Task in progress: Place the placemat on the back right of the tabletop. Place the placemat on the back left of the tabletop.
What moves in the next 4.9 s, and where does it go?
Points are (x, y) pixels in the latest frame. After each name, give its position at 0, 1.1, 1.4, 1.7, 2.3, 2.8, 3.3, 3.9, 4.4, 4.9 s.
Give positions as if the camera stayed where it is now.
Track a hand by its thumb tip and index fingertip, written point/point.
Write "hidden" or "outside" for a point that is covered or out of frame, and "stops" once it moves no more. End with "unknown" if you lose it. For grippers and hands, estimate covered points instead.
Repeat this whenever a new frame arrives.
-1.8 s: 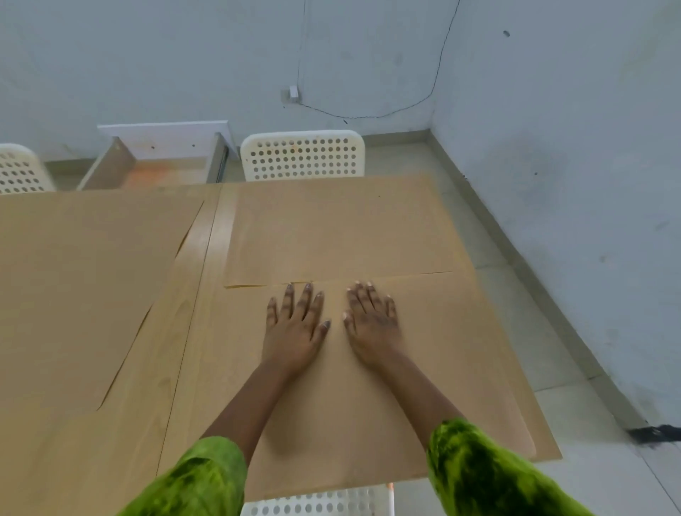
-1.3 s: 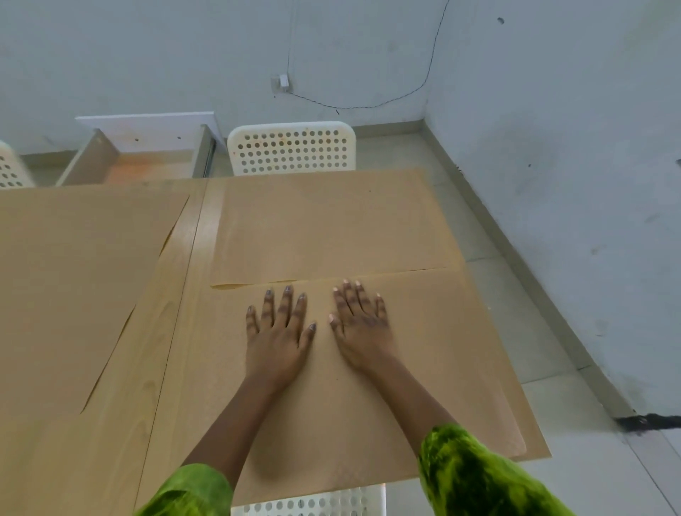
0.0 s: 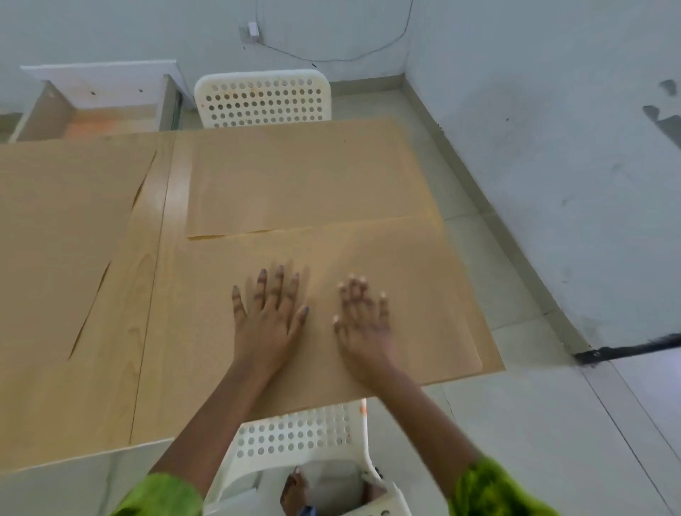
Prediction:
tan rectangular placemat: (53, 245) (53, 245) (53, 245) (53, 245) (53, 245) (38, 252) outside outside outside outside
left hand: (305, 304)/(291, 269) (197, 349)/(182, 323) outside outside outside outside outside outside outside outside
right hand: (337, 316)/(342, 281) (337, 334)/(336, 308) (176, 388)/(148, 392) (13, 409)/outside (14, 292)/(18, 280) (22, 289)/(25, 281) (32, 234)/(44, 220) outside outside outside

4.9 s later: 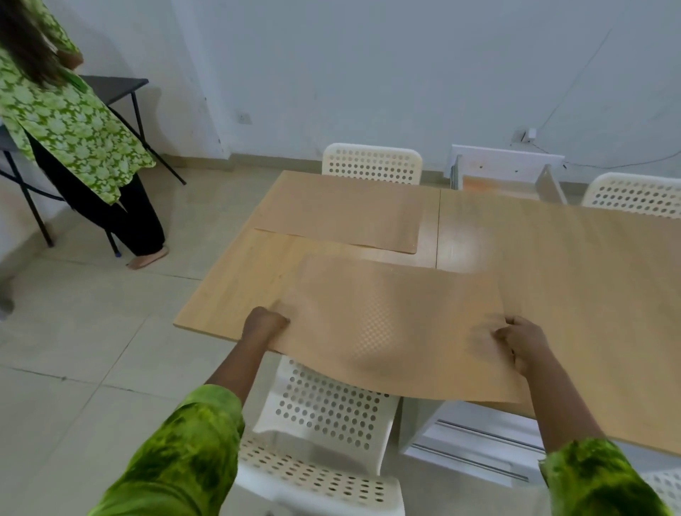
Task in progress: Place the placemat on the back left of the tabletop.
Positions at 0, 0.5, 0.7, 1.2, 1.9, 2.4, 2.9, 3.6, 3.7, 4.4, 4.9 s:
tan rectangular placemat: (392, 325) (305, 296) (303, 294) (305, 290) (305, 290) stops
left hand: (290, 322)/(270, 321) (203, 292)/(210, 284) (206, 298)/(211, 286) (210, 295)/(210, 288) (227, 290)/(216, 283) (280, 255)/(275, 238) (296, 254)/(298, 240) (269, 255)/(271, 240) (278, 269)/(280, 253) (244, 296)/(245, 279) (259, 294)/(260, 278)
right hand: (495, 337)/(488, 324) (404, 310)/(406, 309) (406, 310)/(409, 307) (405, 316)/(408, 313) (404, 314)/(413, 312) (335, 262)/(342, 256) (314, 259)/(321, 246) (364, 263)/(384, 249) (341, 269)/(361, 254) (352, 315)/(374, 298) (352, 315)/(374, 296)

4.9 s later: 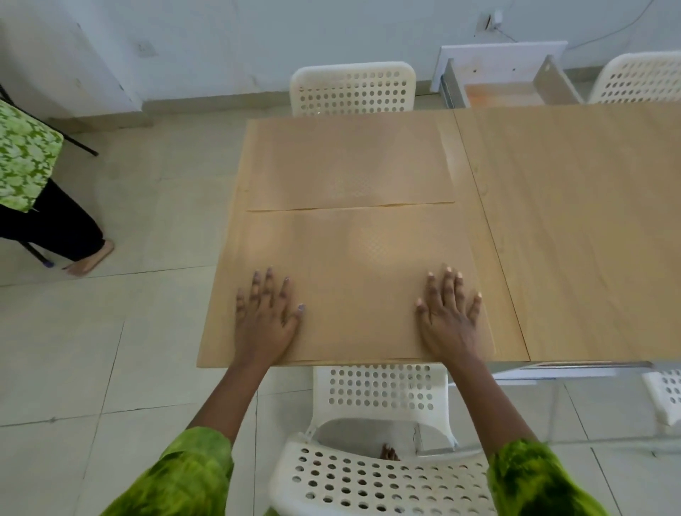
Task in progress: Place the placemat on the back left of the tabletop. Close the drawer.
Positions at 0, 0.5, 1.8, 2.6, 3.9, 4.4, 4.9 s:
tan rectangular placemat: (356, 279) (356, 280) (343, 281) stops
left hand: (300, 305)/(283, 278) (286, 307)/(272, 279) outside outside outside outside outside
right hand: (421, 300)/(434, 270) (425, 303)/(439, 274) (97, 195)/(71, 183) outside outside outside outside

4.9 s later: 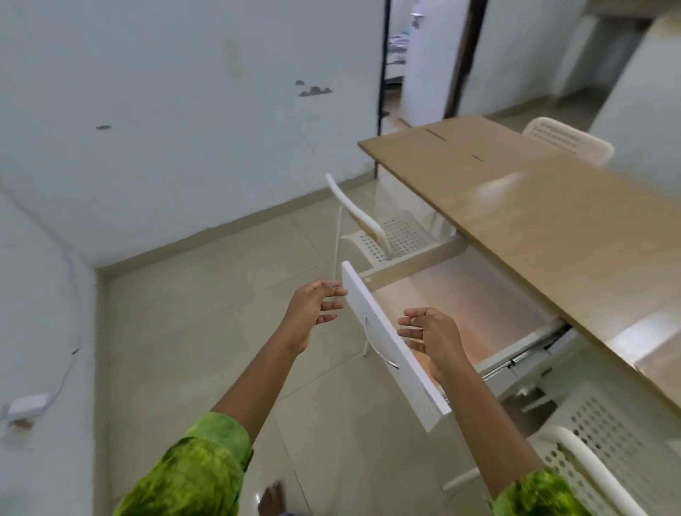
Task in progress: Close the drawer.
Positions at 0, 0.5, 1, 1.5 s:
white drawer with metal handle: (452, 319) (452, 319) (439, 305) (473, 288)
left hand: (332, 286)/(341, 285) (351, 277)/(349, 285) (379, 253)/(382, 274) (426, 234)/(422, 255)
right hand: (416, 324)/(403, 316) (399, 360)/(395, 357) (436, 341)/(420, 355) (499, 315)/(479, 324)

